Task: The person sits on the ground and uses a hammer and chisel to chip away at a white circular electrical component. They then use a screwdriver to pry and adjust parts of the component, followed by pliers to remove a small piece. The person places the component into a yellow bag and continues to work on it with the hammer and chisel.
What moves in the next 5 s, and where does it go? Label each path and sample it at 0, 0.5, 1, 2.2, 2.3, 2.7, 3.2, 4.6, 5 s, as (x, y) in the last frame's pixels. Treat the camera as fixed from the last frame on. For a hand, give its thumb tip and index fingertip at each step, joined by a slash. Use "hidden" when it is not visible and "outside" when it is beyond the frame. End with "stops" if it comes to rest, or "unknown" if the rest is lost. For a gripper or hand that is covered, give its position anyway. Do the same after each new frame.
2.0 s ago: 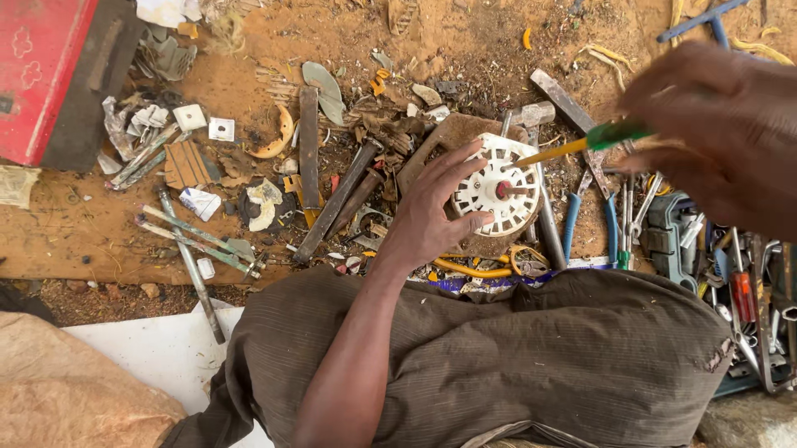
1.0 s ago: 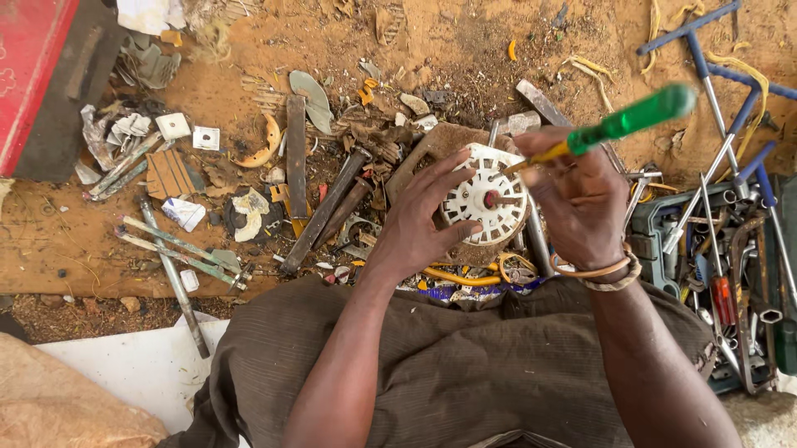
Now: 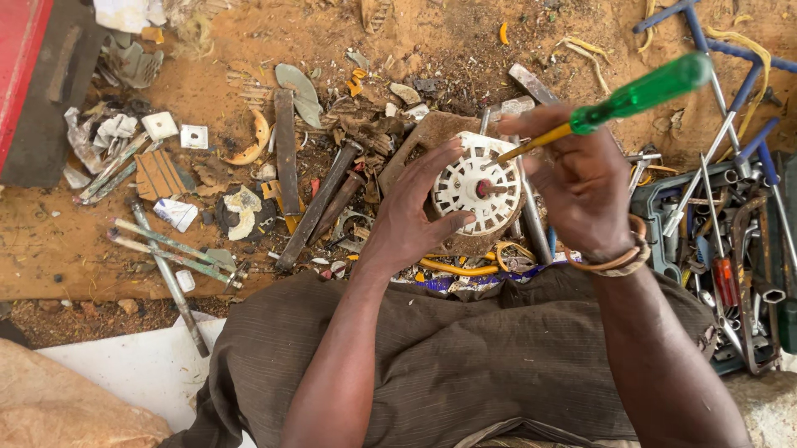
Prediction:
green-handled screwdriver with yellow shaft: (585, 122) (631, 149) (623, 190) (577, 200) (583, 187) (583, 197) (595, 191) (601, 182) (603, 182)
left hand: (479, 223)/(461, 149) (477, 225)/(462, 151) (474, 223)/(460, 151) (475, 220)/(463, 151) (476, 219)/(463, 152) (476, 220)/(463, 151) (479, 223)/(464, 151) (462, 197)/(436, 146) (459, 200)/(445, 153)
right hand: (524, 157)/(539, 123) (548, 164)/(557, 158) (671, 219)/(719, 143) (612, 224)/(618, 190) (600, 227)/(601, 186) (619, 228)/(608, 196) (547, 193)/(577, 170) (552, 193)/(573, 178) (547, 194)/(556, 182)

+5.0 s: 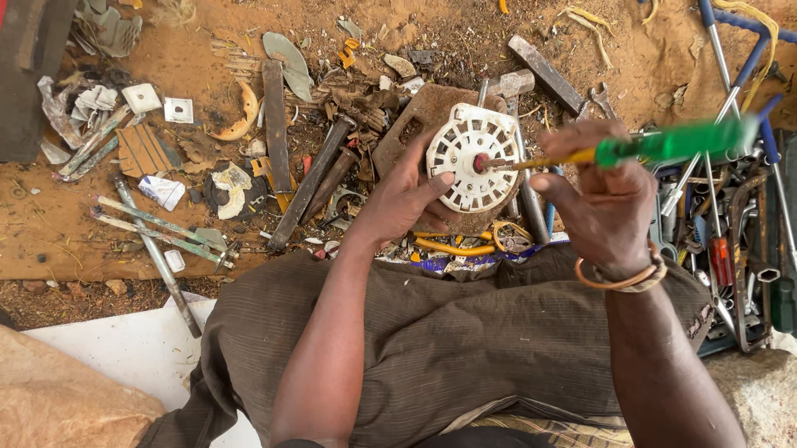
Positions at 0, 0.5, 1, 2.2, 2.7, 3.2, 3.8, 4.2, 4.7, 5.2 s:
green-handled screwdriver with yellow shaft: (605, 153) (646, 150) (725, 226) hidden hidden hidden (446, 329) outside outside (583, 103)
white round slotted plastic cover: (473, 159) (479, 164) (488, 154) outside outside outside outside outside outside (216, 392)
left hand: (455, 175)/(441, 127) (455, 176)/(449, 127) (458, 173)/(449, 117) outside outside outside outside outside outside outside/(203, 416)
right hand: (546, 166)/(555, 154) (582, 152)/(598, 135) (648, 230)/(673, 215) unknown

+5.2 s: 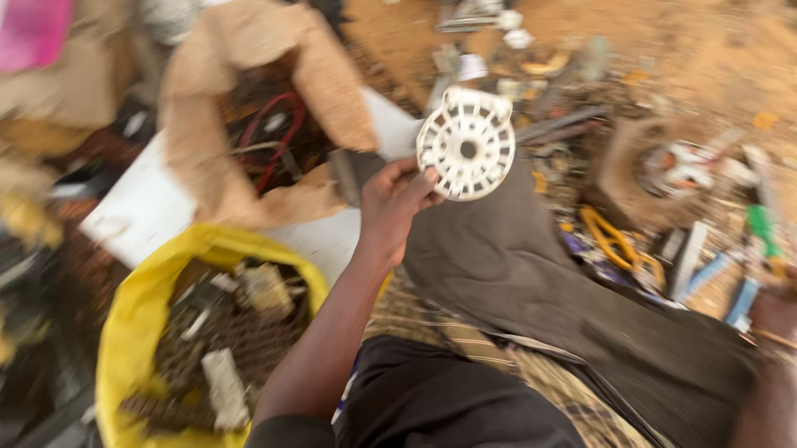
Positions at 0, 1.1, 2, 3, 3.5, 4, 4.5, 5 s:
green-handled screwdriver with yellow shaft: (772, 249) (295, 233) (270, 267) (714, 395) (648, 316) (586, 242) stops
white round slotted plastic cover: (467, 147) (244, 292) (227, 321) (645, 410) hidden hidden hidden hidden
yellow bag of scrap parts: (212, 339) (212, 339) (212, 339) hidden hidden (236, 358) (235, 350) (205, 363)
rusty perforated metal disc: (193, 352) (193, 352) (193, 352) (193, 352) (193, 352) (193, 352) (193, 352) (258, 384)
left hand: (429, 174)/(431, 163) (212, 320)/(207, 288) (189, 342)/(199, 316) (425, 274)/(419, 253) (404, 269)/(400, 261) (137, 348)/(90, 368) (130, 350)/(128, 357) (27, 384)/(34, 382)
right hand: (761, 301)/(771, 292) (270, 287)/(269, 271) (246, 317)/(248, 302) (707, 429)/(688, 419) outside (402, 270)/(395, 252) (325, 303)/(351, 308) (325, 349)/(358, 359)

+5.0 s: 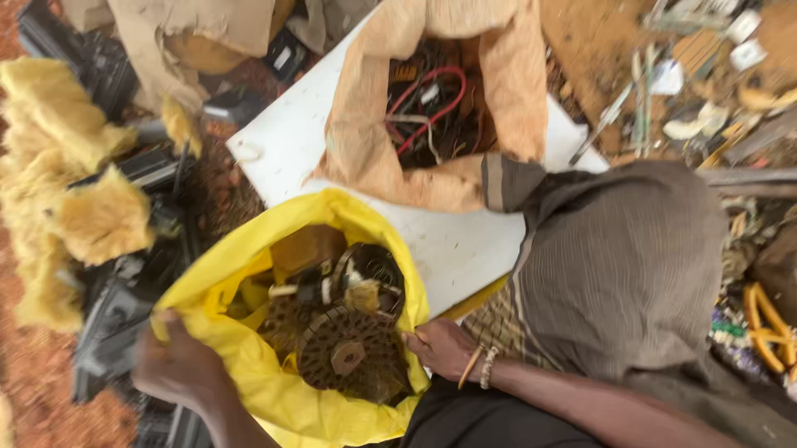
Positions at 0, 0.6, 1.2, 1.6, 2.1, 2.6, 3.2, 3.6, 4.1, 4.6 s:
yellow bag of scrap parts: (305, 321) (332, 304) (325, 310) (324, 303) (329, 312) (312, 346) (346, 309) (343, 304) (391, 243) (391, 243)
rusty perforated metal disc: (345, 355) (400, 210) (374, 225) (305, 281) (313, 286) (313, 286) (313, 286) (313, 286) hidden hidden
left hand: (170, 303)/(173, 300) (239, 238)/(203, 238) (338, 241)/(344, 243) (288, 294)/(271, 291) (263, 259)/(209, 263) (198, 323)/(191, 316) (241, 231)/(266, 229) (259, 238)/(244, 218) (594, 283)/(633, 271) outside
right hand: (407, 338)/(435, 357) (426, 288)/(435, 284) (446, 276)/(446, 275) (419, 251)/(440, 239) (408, 274)/(434, 280) (416, 362)/(431, 359) (437, 262)/(445, 263) (438, 314)/(446, 274) (507, 373)/(497, 325) outside/(713, 443)

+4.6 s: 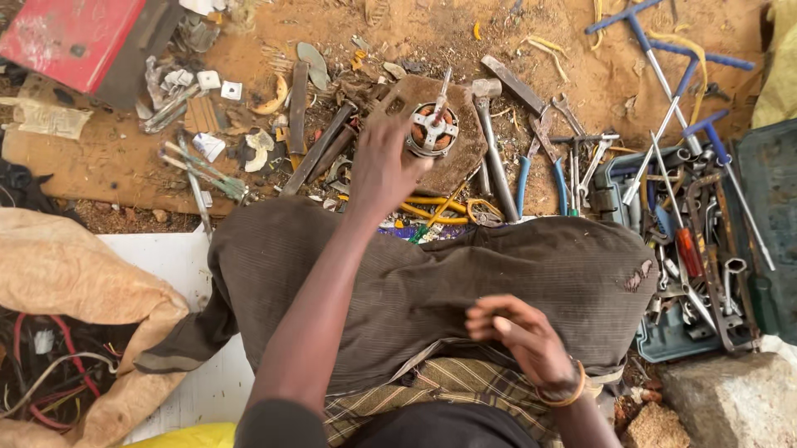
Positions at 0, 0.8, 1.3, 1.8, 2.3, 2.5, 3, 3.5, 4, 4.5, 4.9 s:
small metal motor with copper windings: (432, 129) (435, 134) (439, 125) (440, 123) (434, 122) (437, 124) (437, 124) (435, 130) (429, 137) (418, 162) (419, 166)
left hand: (430, 166)/(411, 127) (455, 162)/(425, 109) (453, 167)/(427, 113) (423, 206)/(413, 173) (431, 205)/(424, 174) (430, 204)/(422, 172) (429, 204)/(419, 175) (466, 154)/(418, 105) (443, 163)/(425, 108) (426, 202)/(435, 152) (425, 206)/(430, 139)
right hand: (499, 320)/(480, 306) (481, 200)/(476, 204) (469, 112)/(466, 115) (477, 112)/(476, 122) (464, 114)/(456, 107) (468, 110)/(465, 105) (353, 323)/(324, 311) (487, 206)/(486, 194) (477, 194)/(474, 190) (534, 128)/(540, 119) (520, 122)/(535, 109)

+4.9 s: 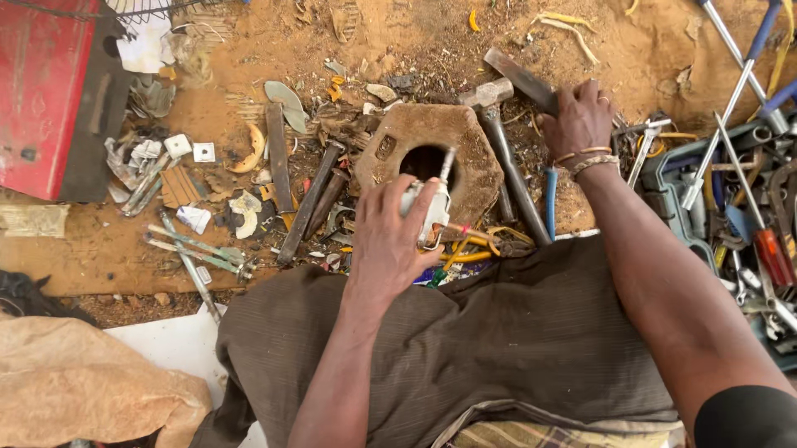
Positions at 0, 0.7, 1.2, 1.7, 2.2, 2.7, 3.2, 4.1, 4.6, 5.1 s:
small metal motor with copper windings: (425, 209) (377, 195) (386, 186) (395, 203) (396, 203) (396, 204) (437, 161) (429, 168) stops
flat steel bar chisel: (526, 82) (559, 138) (503, 215) (474, 201) (450, 200) (510, 166) (601, 134) (587, 125) stops
yellow-handled pliers: (473, 245) (473, 245) (473, 245) (473, 245) (473, 245) (473, 245) (473, 245) (473, 245) (460, 260) (629, 227)
left hand: (439, 251)/(432, 181) (407, 226)/(356, 169) (404, 217)/(392, 176) (417, 231)/(384, 178) (416, 228)/(385, 177) (422, 233)/(386, 177) (435, 194)/(399, 157) (352, 205)/(355, 208) (439, 268)/(431, 256) (438, 269)/(433, 247)
right hand: (541, 116)/(558, 96) (551, 189)/(535, 181) (503, 244)/(498, 242) (467, 237)/(477, 198) (467, 233)/(473, 200) (512, 204)/(531, 167) (595, 143)/(590, 140) (468, 253)/(479, 239) (483, 253)/(480, 228) (559, 208)/(561, 187)

